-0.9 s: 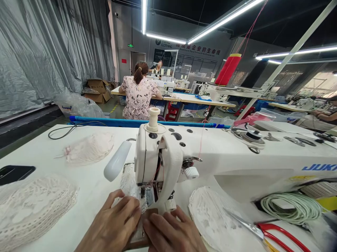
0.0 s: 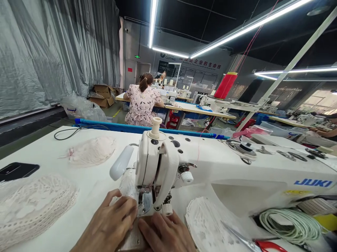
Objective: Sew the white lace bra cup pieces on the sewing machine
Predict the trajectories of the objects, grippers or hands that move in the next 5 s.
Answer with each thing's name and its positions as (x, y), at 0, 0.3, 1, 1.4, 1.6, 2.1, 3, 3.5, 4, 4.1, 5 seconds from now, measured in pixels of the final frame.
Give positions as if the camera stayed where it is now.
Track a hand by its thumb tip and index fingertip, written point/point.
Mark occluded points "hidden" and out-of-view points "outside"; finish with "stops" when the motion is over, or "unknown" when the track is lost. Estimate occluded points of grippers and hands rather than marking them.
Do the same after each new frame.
white lace bra cup piece: (131, 193) (127, 194) (132, 232) (133, 226) (134, 213) (131, 206) (132, 199) (130, 198) (129, 193) (127, 190) outside
left hand: (132, 214)/(136, 224) (130, 204)/(142, 205) (132, 226)/(138, 224) (136, 216)/(143, 207) (140, 236)/(137, 237) (143, 246)/(145, 228) (136, 230)/(145, 218) (138, 230)/(143, 216) (137, 221)/(142, 210) (135, 217)/(142, 205) outside
right hand: outside/(141, 221) (143, 249)/(143, 221) outside/(144, 228) (144, 238)/(145, 220) outside/(147, 239) (145, 248)/(145, 241) outside/(144, 229) outside/(142, 225) outside/(142, 221) outside/(142, 221) outside

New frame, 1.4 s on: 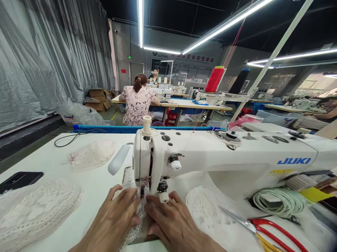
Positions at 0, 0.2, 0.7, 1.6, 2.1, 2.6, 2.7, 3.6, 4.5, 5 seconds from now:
white lace bra cup piece: (137, 217) (136, 205) (133, 200) (134, 194) (132, 193) (131, 188) (129, 186) (124, 250) hidden hidden
left hand: (139, 208)/(145, 200) (143, 224)/(141, 227) (146, 232)/(148, 218) (139, 220)/(147, 210) (141, 221)/(146, 209) (140, 212)/(145, 203) (138, 209)/(144, 198) (112, 243)/outside unknown
right hand: (147, 226)/(148, 211) (145, 243)/(151, 227) (148, 234)/(149, 229) (148, 247)/(147, 219) (147, 251)/(145, 216) outside/(145, 212) outside/(145, 212) outside/(128, 239) unknown

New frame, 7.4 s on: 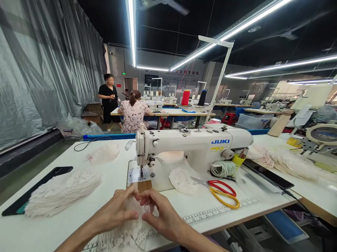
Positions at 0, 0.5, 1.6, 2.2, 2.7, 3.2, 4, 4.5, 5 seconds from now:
white lace bra cup piece: (129, 228) (135, 237) (125, 241) (127, 190) (128, 182) (126, 177) (126, 176) (126, 169) (127, 168)
left hand: (138, 215)/(140, 199) (140, 222)/(137, 221) (130, 216)/(127, 220) (136, 174)/(135, 175) (135, 171)/(136, 171) (138, 178)/(142, 184) (139, 180)/(145, 179) unknown
right hand: (147, 218)/(140, 200) (148, 226)/(144, 204) (146, 219)/(148, 219) (149, 185)/(150, 189) (143, 188)/(143, 186) (148, 184)/(143, 183) (149, 183)/(146, 185) (147, 181)/(144, 181) (148, 179)/(144, 179)

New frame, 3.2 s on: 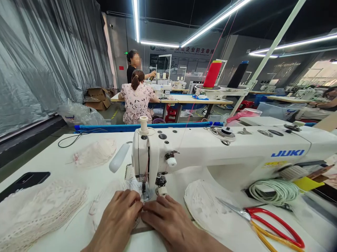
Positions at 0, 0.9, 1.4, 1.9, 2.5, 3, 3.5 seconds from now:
white lace bra cup piece: (116, 203) (117, 198) (118, 185) (119, 182) (121, 183) (119, 180) (117, 179)
left hand: (136, 203)/(143, 211) (138, 206)/(146, 201) unknown
right hand: (152, 219)/(142, 216) (154, 220)/(147, 218) (149, 212)/(144, 210) (152, 207)/(144, 204) (151, 206)/(148, 210) (147, 213)/(146, 207) (144, 215)/(145, 206)

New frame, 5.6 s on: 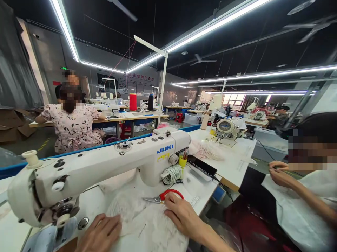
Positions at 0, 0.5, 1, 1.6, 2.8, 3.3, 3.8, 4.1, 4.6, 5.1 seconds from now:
white lace bra cup piece: (162, 228) (166, 219) (144, 192) stops
white lace bra cup piece: (125, 210) hidden hidden outside outside outside outside outside outside outside
right hand: (166, 210)/(167, 215) (165, 195)/(161, 199) (116, 214)/(112, 213) outside outside outside/(54, 250) outside/(66, 232) outside outside outside

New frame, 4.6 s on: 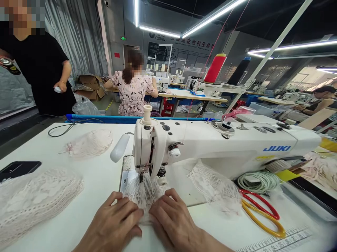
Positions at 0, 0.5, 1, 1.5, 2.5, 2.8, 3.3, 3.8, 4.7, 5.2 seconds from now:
white lace bra cup piece: (144, 198) (144, 198) (144, 198) (143, 200) (139, 188) (137, 181) (137, 177) (137, 176) (138, 175) (121, 191)
left hand: (141, 215)/(143, 218) (139, 215)/(138, 226) (136, 222)/(145, 226) (136, 228)/(145, 230) (147, 211)/(145, 199) (142, 199)/(145, 188) (144, 195)/(145, 183) (139, 198)/(143, 192) (134, 189)/(142, 183) (116, 216)/(123, 212)
right hand: (155, 213)/(151, 218) (151, 221)/(150, 223) (152, 227)/(150, 234) (149, 232)/(150, 235) (145, 233)/(148, 191) (144, 220)/(149, 187) (145, 209)/(148, 179) (155, 219)/(147, 194) (149, 215)/(147, 184) outside/(136, 203)

